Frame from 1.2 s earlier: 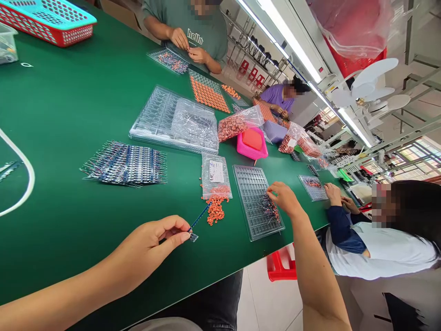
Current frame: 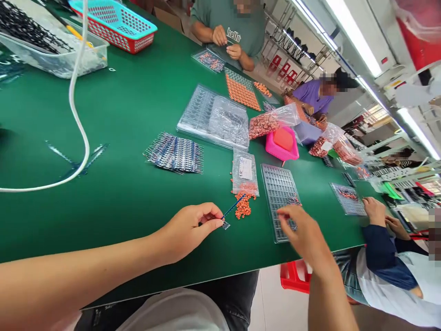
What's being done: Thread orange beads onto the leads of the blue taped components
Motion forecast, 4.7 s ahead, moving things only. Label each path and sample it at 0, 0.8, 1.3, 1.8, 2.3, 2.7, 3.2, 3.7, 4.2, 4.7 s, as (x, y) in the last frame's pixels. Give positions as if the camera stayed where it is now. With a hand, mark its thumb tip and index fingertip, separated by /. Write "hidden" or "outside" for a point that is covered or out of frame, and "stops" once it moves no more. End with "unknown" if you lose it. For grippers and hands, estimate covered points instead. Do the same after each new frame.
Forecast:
blue taped component strip: (228, 211) (229, 210) (229, 209) (229, 210) (229, 210) (229, 210) (230, 211) (236, 229) stops
left hand: (225, 220)/(221, 227) (224, 219)/(221, 224) (224, 219)/(221, 226) (224, 220)/(221, 226) (224, 220)/(221, 226) (224, 220)/(221, 226) (224, 221)/(222, 226) (228, 236)/(227, 242) stops
right hand: (281, 216)/(277, 211) (255, 225)/(244, 218) (255, 229)/(243, 224) (250, 229)/(238, 222) (252, 229)/(240, 227) (244, 232)/(238, 227) (240, 228)/(236, 230) (237, 235)/(235, 235) (237, 234)/(236, 235) (236, 235)/(235, 230)

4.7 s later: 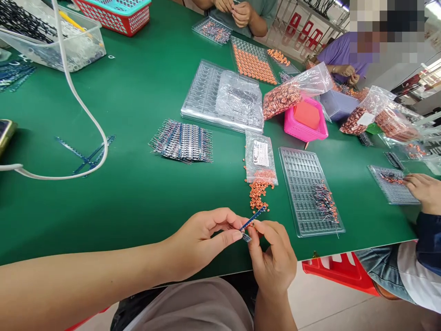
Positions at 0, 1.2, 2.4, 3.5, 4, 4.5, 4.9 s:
blue taped component strip: (249, 222) (251, 224) (252, 229) (247, 213) (245, 214) (242, 217) (241, 216)
right hand: (253, 229)/(251, 224) (254, 230)/(252, 231) (253, 232)/(249, 228) (257, 234)/(256, 232) (254, 234)/(252, 233) stops

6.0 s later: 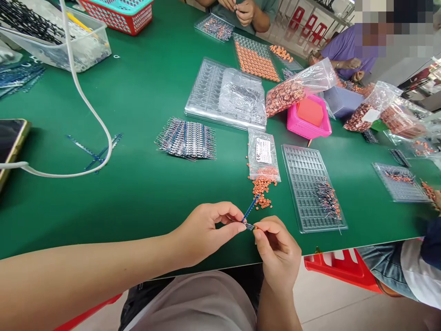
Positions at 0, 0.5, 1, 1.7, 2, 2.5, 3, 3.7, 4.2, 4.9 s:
small orange bead: (255, 227) (254, 227) (254, 227) (255, 230) (255, 231) (255, 231) (255, 231) (255, 231) (255, 233) (253, 238)
left hand: (246, 226)/(242, 229) (246, 227)/(243, 228) (246, 226)/(242, 229) (248, 230)/(242, 232) (248, 231)/(245, 229) (249, 230)/(243, 235) (248, 229)/(243, 234) (249, 229)/(243, 232) (247, 231)/(242, 236) (247, 235)/(242, 243)

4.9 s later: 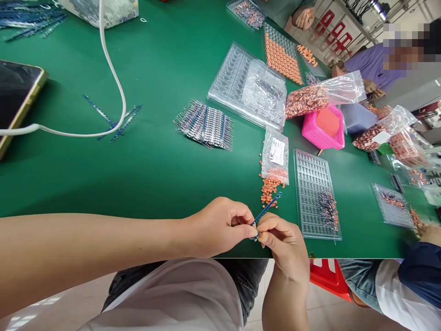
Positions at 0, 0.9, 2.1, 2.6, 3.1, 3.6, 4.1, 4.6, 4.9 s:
blue taped component strip: (261, 214) (261, 211) (262, 213) (260, 218) (258, 208) (259, 204) (254, 200) (255, 194) (254, 194)
small orange bead: (260, 234) (261, 230) (260, 225) hidden hidden hidden hidden hidden hidden
small component with wire leads: hidden hidden (255, 225) (255, 230) (325, 219) (339, 212) hidden hidden hidden
left hand: (256, 231)/(249, 237) (260, 230)/(251, 234) (253, 222)/(250, 230) (253, 225)/(246, 237) (256, 217)/(249, 225) (256, 218)/(251, 220) (254, 212)/(248, 215) (254, 212)/(249, 212) (261, 217)/(248, 213)
right hand: (258, 234)/(258, 232) (260, 230)/(259, 229) (263, 226)/(259, 225) (265, 229)/(258, 230) (328, 224)/(322, 221) (345, 206)/(340, 203) (272, 215)/(268, 211) (266, 208)/(263, 208) (265, 217)/(263, 220)

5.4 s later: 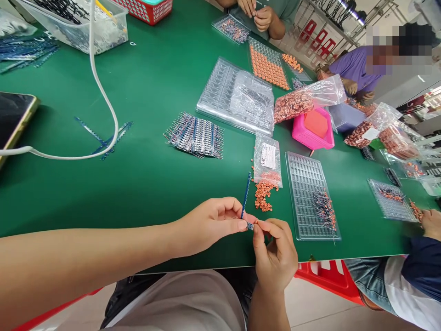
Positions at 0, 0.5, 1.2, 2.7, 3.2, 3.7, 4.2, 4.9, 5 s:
blue taped component strip: (245, 200) (248, 215) (250, 219) (256, 249) (252, 231) (253, 234) (248, 219) (250, 210) (250, 210)
left hand: (254, 226)/(241, 223) (250, 229)/(247, 231) (249, 232)/(247, 235) (241, 238)/(247, 245) (243, 233)/(246, 238) (244, 233)/(245, 239) (248, 229)/(245, 233) (249, 225)/(244, 228) (250, 225)/(244, 228)

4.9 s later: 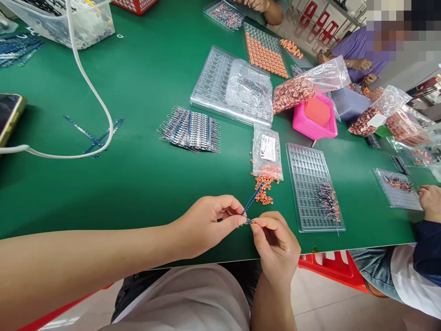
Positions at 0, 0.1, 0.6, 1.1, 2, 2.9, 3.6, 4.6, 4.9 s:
blue taped component strip: (249, 203) (249, 203) (251, 202) (250, 204) (253, 208) (254, 211) (255, 210) (260, 213) (262, 214)
small orange bead: (252, 222) (252, 222) (252, 223) (254, 225) (250, 231) (250, 234) (252, 230) stops
left hand: (249, 219)/(243, 222) (249, 219)/(244, 222) (248, 221)/(243, 224) (248, 222)/(244, 226) (246, 225)/(241, 233) (247, 228)/(241, 238) (248, 225)/(243, 233) (246, 223)/(243, 231) (245, 227)/(242, 233)

